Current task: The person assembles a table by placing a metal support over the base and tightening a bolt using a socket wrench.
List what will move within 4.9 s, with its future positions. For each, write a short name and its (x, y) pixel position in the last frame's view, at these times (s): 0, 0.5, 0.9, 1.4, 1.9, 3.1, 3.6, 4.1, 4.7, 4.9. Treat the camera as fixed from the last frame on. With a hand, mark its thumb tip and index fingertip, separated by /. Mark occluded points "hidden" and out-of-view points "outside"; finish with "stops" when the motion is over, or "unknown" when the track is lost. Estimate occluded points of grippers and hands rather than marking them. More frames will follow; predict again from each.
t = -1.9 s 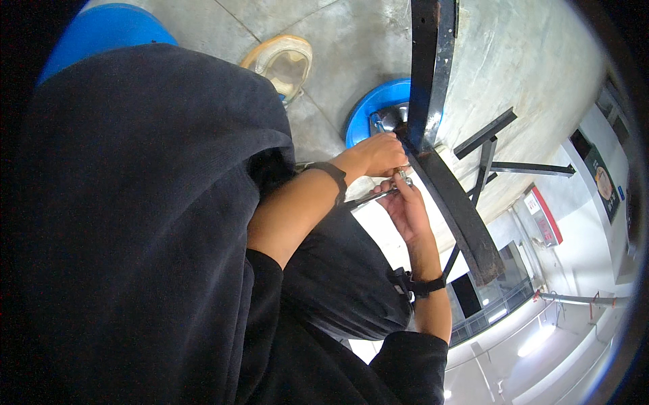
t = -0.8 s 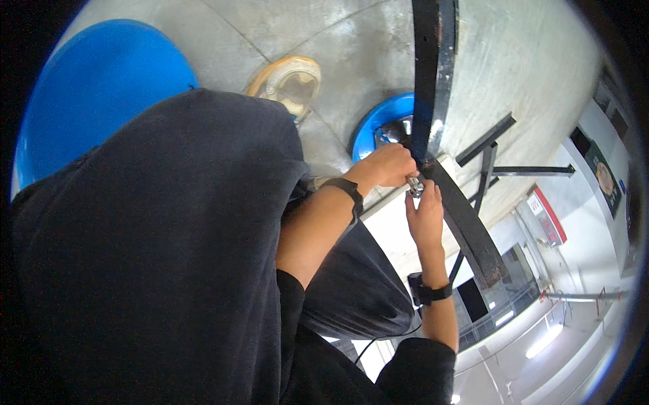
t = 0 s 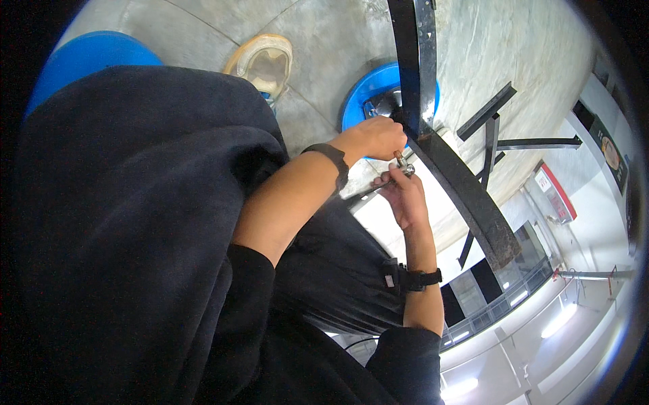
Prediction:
ratchet socket wrench with black grip: (387, 182) (404, 171) (394, 177) (406, 168) (417, 161) (403, 170) (404, 178) (422, 164) (393, 168) (404, 160)
left hand: (391, 153)/(386, 151) (403, 157)/(387, 153) (410, 150)/(392, 149) (397, 156)/(387, 150) (405, 148)/(396, 146) (384, 152)/(384, 148) (387, 150)/(384, 146) (406, 154)/(398, 151) (412, 144)/(393, 142) (416, 145)/(397, 142)
right hand: (392, 167)/(391, 170) (396, 173)/(402, 166) (396, 156)/(396, 159) (405, 165)/(411, 159) (404, 164)/(413, 162) (403, 168)/(407, 168) (380, 171)/(390, 179) (422, 185)/(431, 183) (361, 186)/(364, 200) (390, 179)/(395, 185)

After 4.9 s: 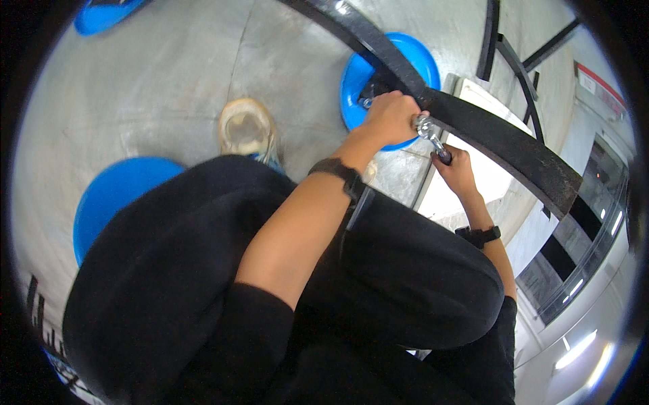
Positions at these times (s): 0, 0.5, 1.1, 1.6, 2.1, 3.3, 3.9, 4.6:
ratchet socket wrench with black grip: (433, 139) (398, 146) (433, 151) (412, 159) (429, 143) (438, 141) (435, 147) (433, 147)
left hand: (433, 119)/(414, 125) (413, 132)/(402, 131) (423, 132)/(406, 132) (416, 134)/(395, 133) (429, 125)/(403, 130) (429, 117)/(413, 123) (413, 136)/(412, 131) (413, 136)/(411, 132)
right hand: (431, 165)/(439, 168) (426, 169)/(431, 172) (426, 176)/(437, 183) (396, 191)/(401, 192) (429, 170)/(437, 172) (428, 171)/(436, 174) (424, 174)/(432, 182) (415, 177)/(422, 188)

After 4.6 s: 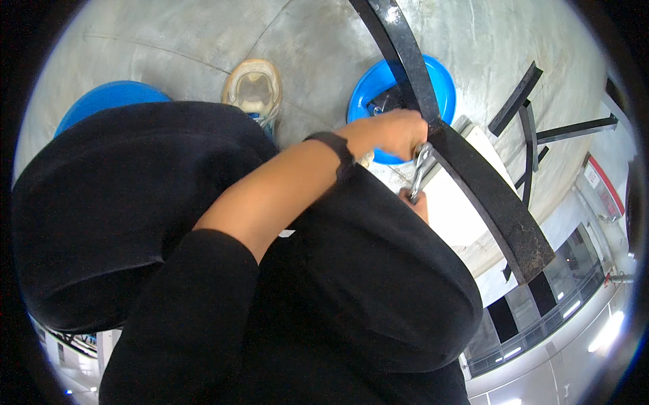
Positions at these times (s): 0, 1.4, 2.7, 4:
ratchet socket wrench with black grip: (420, 170) (407, 177) (437, 221) (465, 177)
left hand: (405, 154)/(404, 150) (398, 160)/(397, 152) (384, 151)/(392, 147) (447, 120)/(449, 119)
right hand: (393, 193)/(396, 205) (368, 205)/(373, 214) (438, 222)/(426, 226) (454, 173)/(459, 174)

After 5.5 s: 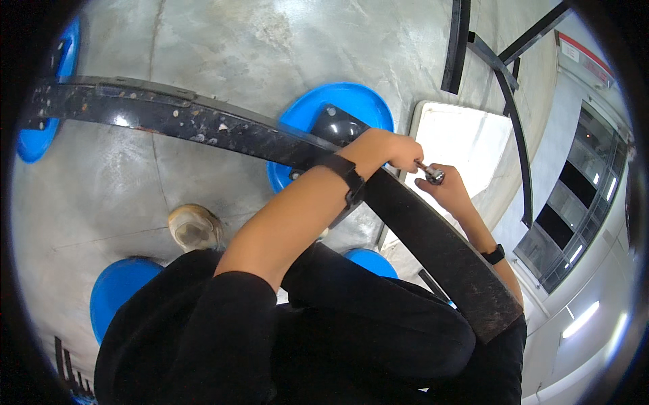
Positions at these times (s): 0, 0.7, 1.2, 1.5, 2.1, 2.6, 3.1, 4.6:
ratchet socket wrench with black grip: (435, 176) (424, 185) (422, 177) (425, 183) (419, 183) (420, 188) (413, 180) (430, 178)
left hand: (411, 175)/(407, 169) (404, 179)/(400, 176) (399, 175)/(395, 170) (399, 178)/(395, 174) (403, 179)/(396, 174) (399, 177)/(395, 176) (392, 176)/(390, 172) (403, 179)/(394, 171)
right hand: (419, 184)/(427, 185) (402, 183)/(404, 187) (411, 186)/(416, 184) (417, 186)/(419, 179) (415, 192)/(416, 191) (406, 189)/(406, 185) (406, 183)/(412, 188) (433, 175)/(440, 185)

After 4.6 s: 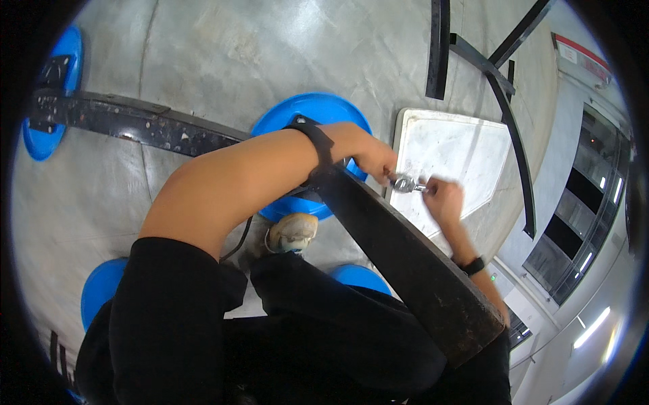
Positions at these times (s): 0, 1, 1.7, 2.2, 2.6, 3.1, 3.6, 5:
ratchet socket wrench with black grip: (414, 186) (409, 151) (401, 143) (394, 137) (377, 157) (369, 160) (392, 152) (385, 157)
left hand: (382, 189)/(374, 181) (335, 77)/(341, 82) (257, 193)/(257, 183) (353, 155)/(361, 150) (354, 155)/(363, 158) (355, 153)/(362, 157) (365, 155)/(367, 154) (363, 156)/(362, 153)
right hand: (418, 184)/(427, 194) (411, 156)/(410, 153) (393, 148)/(397, 145) (389, 153)/(396, 146) (376, 169)/(378, 171) (370, 180)/(369, 178) (407, 171)/(413, 176) (420, 164)/(428, 160)

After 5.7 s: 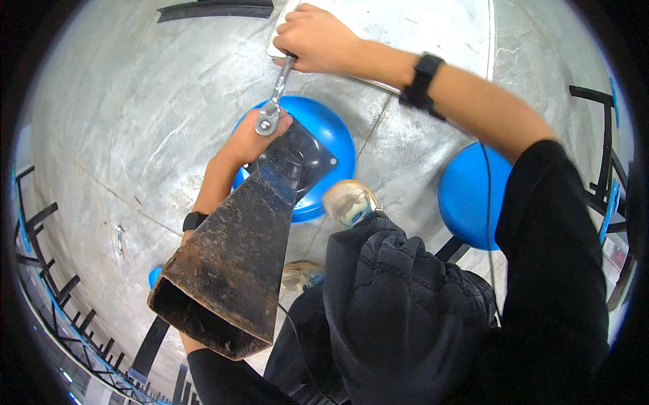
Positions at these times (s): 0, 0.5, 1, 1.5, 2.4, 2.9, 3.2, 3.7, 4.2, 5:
ratchet socket wrench with black grip: (279, 89) (304, 124) (297, 89) (305, 92) (304, 109) (302, 132) (313, 107) (314, 148) (375, 148) (235, 140)
left hand: (289, 125)/(285, 130) (293, 128)/(286, 135) (293, 128)/(292, 104) (291, 118)/(294, 112) (278, 128)/(283, 126) (280, 142)/(289, 132) (284, 131)/(287, 127) (276, 145)/(288, 134) (178, 144)/(187, 143) (229, 228)/(228, 222)
right hand: (285, 58)/(287, 49) (341, 142)/(344, 132) (324, 63)/(327, 53) (343, 93)/(355, 84) (346, 122)/(366, 108) (330, 168)/(344, 170) (349, 122)/(372, 110) (334, 174)/(345, 173) (314, 127)/(305, 116) (242, 149)/(233, 147)

